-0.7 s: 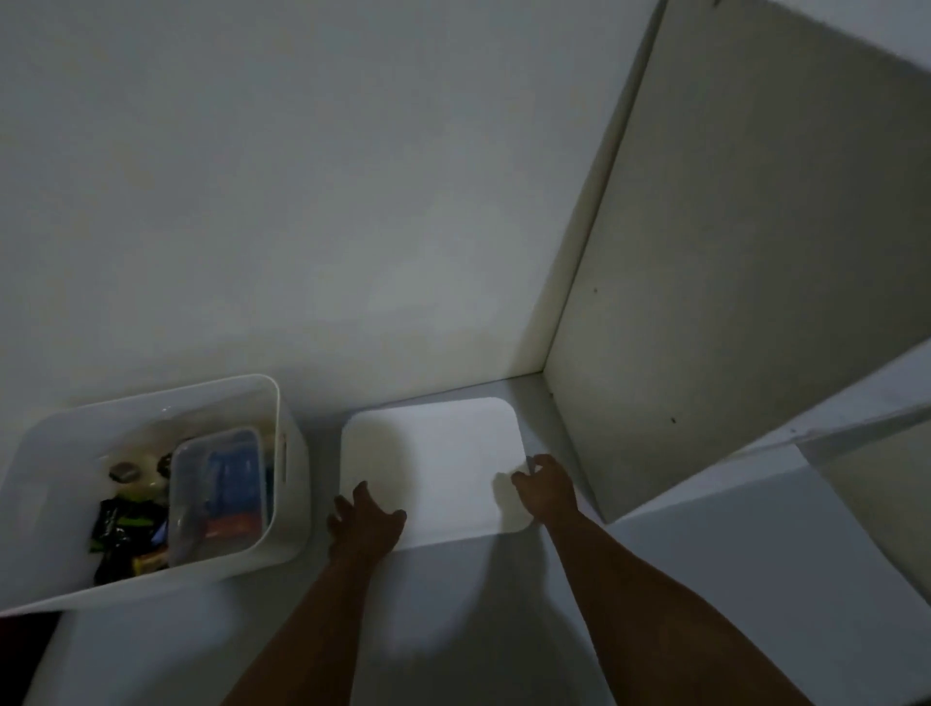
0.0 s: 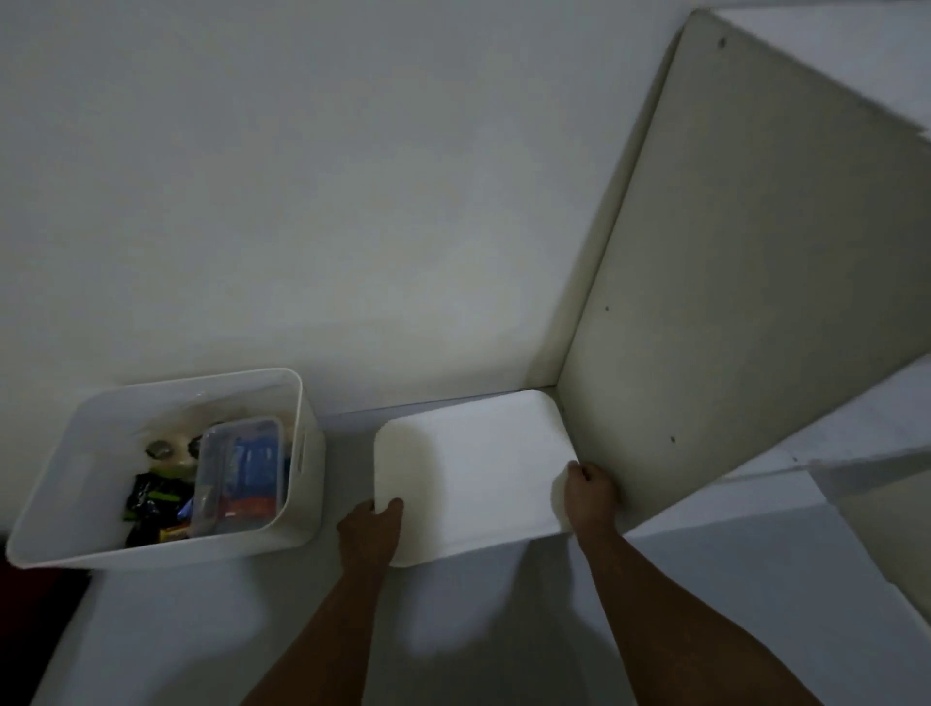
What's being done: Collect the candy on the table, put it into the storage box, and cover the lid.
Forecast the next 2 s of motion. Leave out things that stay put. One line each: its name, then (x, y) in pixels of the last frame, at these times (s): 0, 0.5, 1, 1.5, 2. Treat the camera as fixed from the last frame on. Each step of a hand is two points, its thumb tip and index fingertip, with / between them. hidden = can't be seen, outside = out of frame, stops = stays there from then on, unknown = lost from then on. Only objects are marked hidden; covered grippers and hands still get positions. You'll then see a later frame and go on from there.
white storage box lid: (476, 476) (365, 424) (144, 457) (154, 464) (158, 463)
left hand: (402, 500)/(391, 515) (246, 443)/(250, 434) (9, 501)/(5, 492) (17, 512)/(31, 492) (21, 502)/(19, 480)
right hand: (573, 468)/(566, 476) (490, 444)/(478, 458) (275, 446)/(281, 437) (281, 469)/(289, 457) (278, 463)/(302, 452)

